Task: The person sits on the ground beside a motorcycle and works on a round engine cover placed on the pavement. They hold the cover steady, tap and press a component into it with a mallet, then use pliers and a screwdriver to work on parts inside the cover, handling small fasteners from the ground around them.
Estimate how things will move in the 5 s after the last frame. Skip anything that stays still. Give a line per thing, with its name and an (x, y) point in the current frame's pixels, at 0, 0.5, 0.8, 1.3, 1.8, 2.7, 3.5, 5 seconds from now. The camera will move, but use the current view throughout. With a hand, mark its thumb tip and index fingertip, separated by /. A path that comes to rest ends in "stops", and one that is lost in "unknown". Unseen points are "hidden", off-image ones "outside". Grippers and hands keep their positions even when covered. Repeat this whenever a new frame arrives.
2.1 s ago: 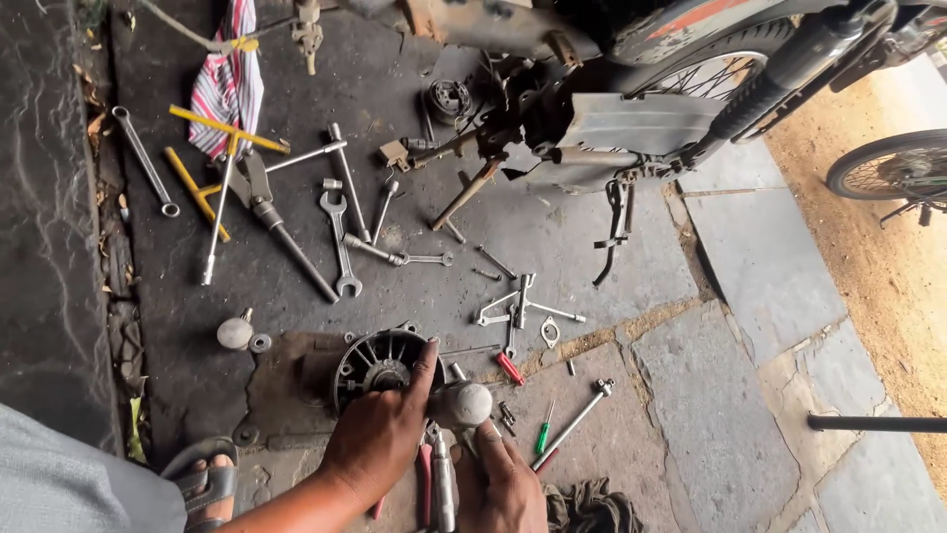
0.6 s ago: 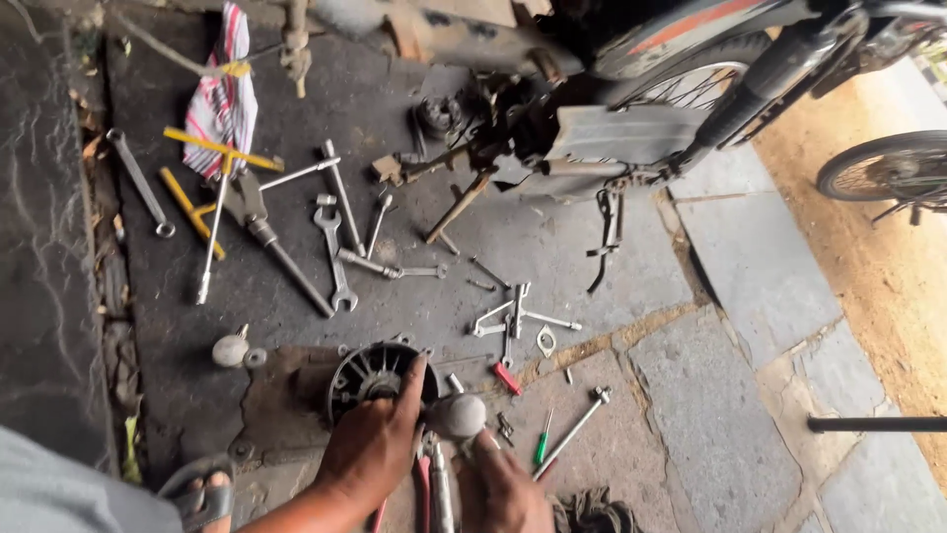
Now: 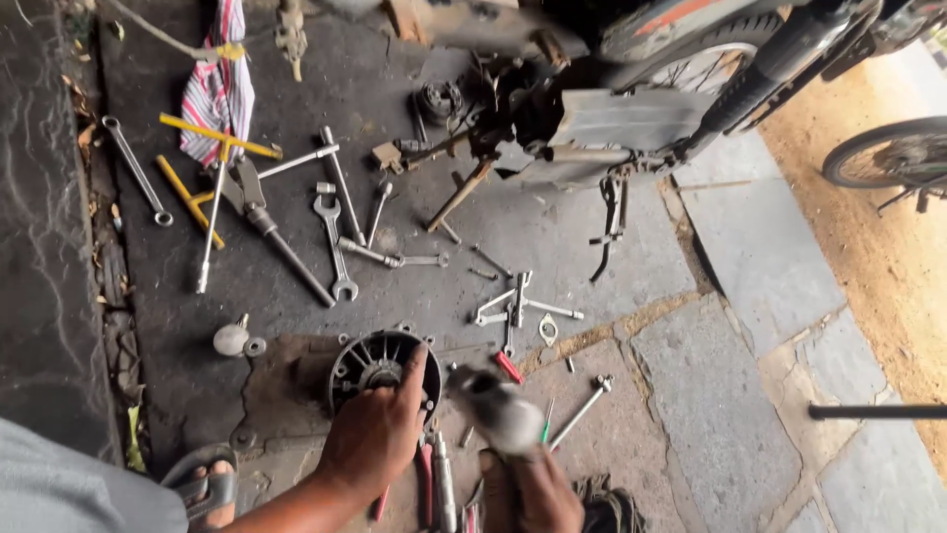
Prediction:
steel hammer: (500, 410) (516, 409) (473, 407) (502, 412) (506, 419) (395, 484) stops
cylindrical steel impact screwdriver: (444, 481) (444, 481) (444, 481) (444, 481) (444, 481) (456, 457) (471, 434) (457, 393)
left hand: (415, 406)/(414, 340) (418, 410)/(414, 346) (409, 416)/(415, 350) (413, 412)/(413, 351) (416, 406)/(421, 345) (435, 390)/(433, 359) (424, 379)/(428, 361) (433, 410)/(449, 376)
right hand: (484, 453)/(497, 414) (493, 447)/(506, 418) (472, 454)/(485, 415) (487, 459)/(500, 430) (481, 458)/(495, 445) (443, 493)/(471, 484) (495, 416)/(498, 404) (470, 343)/(459, 376)

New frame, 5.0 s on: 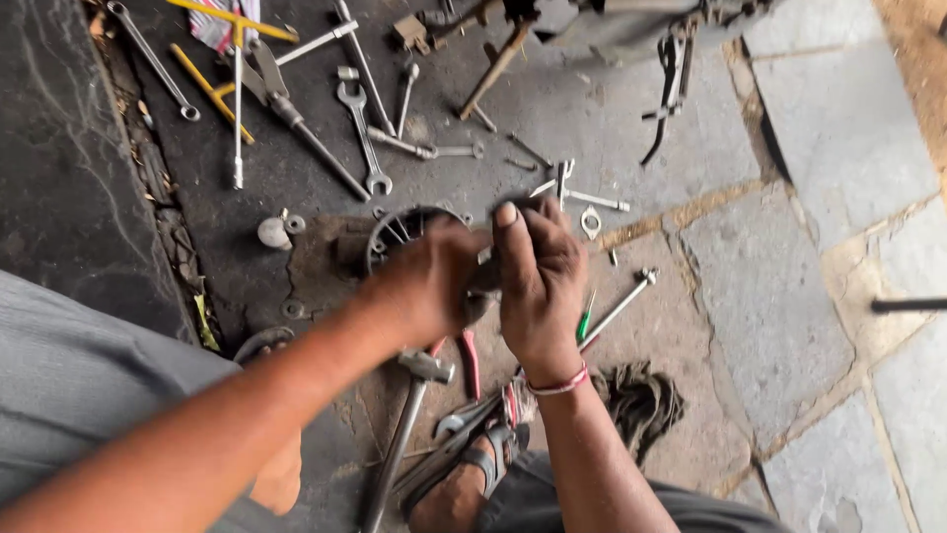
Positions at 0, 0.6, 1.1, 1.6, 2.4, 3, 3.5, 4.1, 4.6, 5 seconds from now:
steel hammer: (425, 367) (425, 367) (417, 375) (465, 346) (590, 261) (614, 283) (455, 380) (440, 443) stops
cylindrical steel impact screwdriver: (496, 264) (499, 264) (502, 265) (502, 267) (497, 275) (474, 296) (496, 309) (508, 305) (488, 298) (483, 289)
left hand: (467, 295)/(483, 261) (513, 300)/(525, 279) (520, 296)/(512, 263) (516, 292)/(503, 274) (512, 299)/(499, 288) (514, 294)/(487, 285) (491, 332)/(506, 291) (481, 353)/(511, 328) (487, 330)/(498, 322) (489, 322)/(494, 303)
right hand: (508, 215)/(495, 254) (494, 244)/(495, 176) (420, 385)/(424, 387) (447, 367)/(448, 374) (599, 362)/(616, 305) (570, 359)/(589, 332) (447, 382)/(462, 386) (571, 275)/(525, 292) (496, 292)/(506, 323) (471, 287)/(469, 294)

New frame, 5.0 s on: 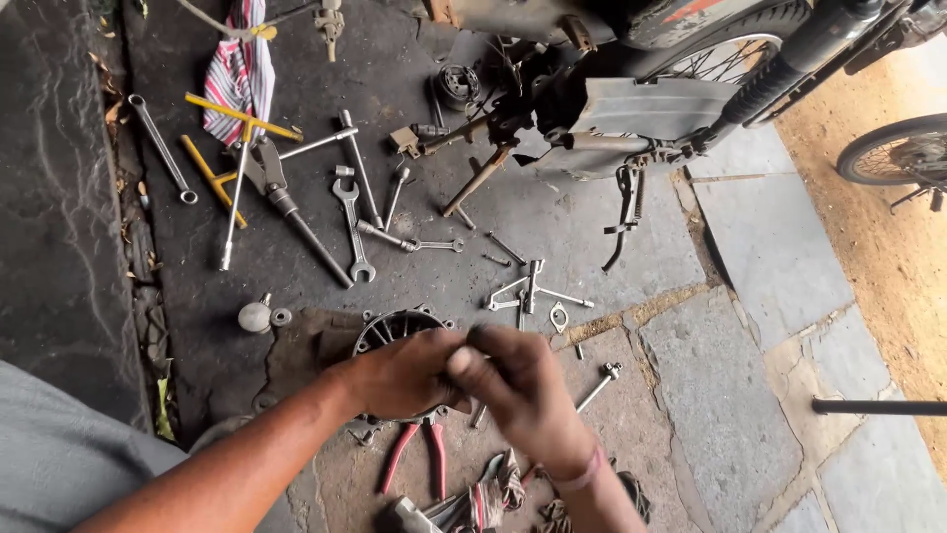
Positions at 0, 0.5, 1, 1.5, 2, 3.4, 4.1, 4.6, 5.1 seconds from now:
left hand: (476, 393)/(481, 374) (479, 402)/(485, 372) (473, 409)/(491, 378) (474, 402)/(493, 386) (473, 407)/(481, 384) (485, 396)/(489, 379) (485, 402)/(501, 364) (485, 405)/(495, 368) (482, 406)/(497, 375)
right hand: (463, 358)/(461, 364) (479, 407)/(475, 362) (495, 403)/(485, 385) (455, 406)/(484, 372) (480, 406)/(475, 373) (469, 400)/(471, 365) (462, 403)/(475, 370) (483, 408)/(475, 380) (473, 402)/(478, 359)

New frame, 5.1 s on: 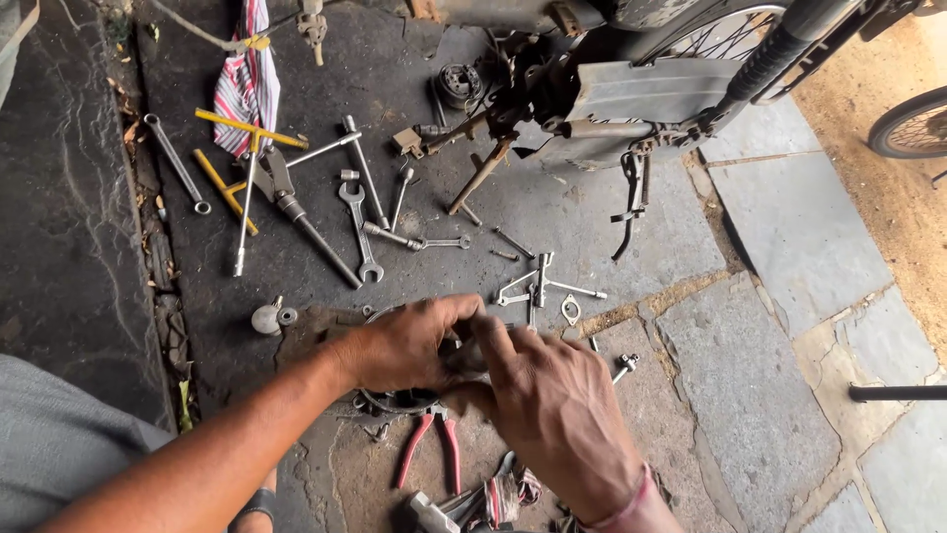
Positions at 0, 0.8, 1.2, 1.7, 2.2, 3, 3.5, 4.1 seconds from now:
cylindrical steel impact screwdriver: (465, 354) (475, 352) (479, 351) (457, 353) (471, 346) (459, 354) (476, 360) (584, 396)
left hand: (480, 388)/(494, 358) (473, 392)/(475, 366) (472, 385)/(494, 363) (472, 386)/(487, 353) (469, 385)/(496, 353) (470, 389)/(472, 335) (440, 372)/(452, 344) (424, 332)/(430, 340)
right hand: (469, 381)/(474, 341) (481, 384)/(471, 366) (454, 381)/(472, 349) (450, 382)/(471, 348) (455, 383)/(466, 348) (444, 384)/(459, 342) (456, 377)/(455, 365) (611, 390)/(613, 384)

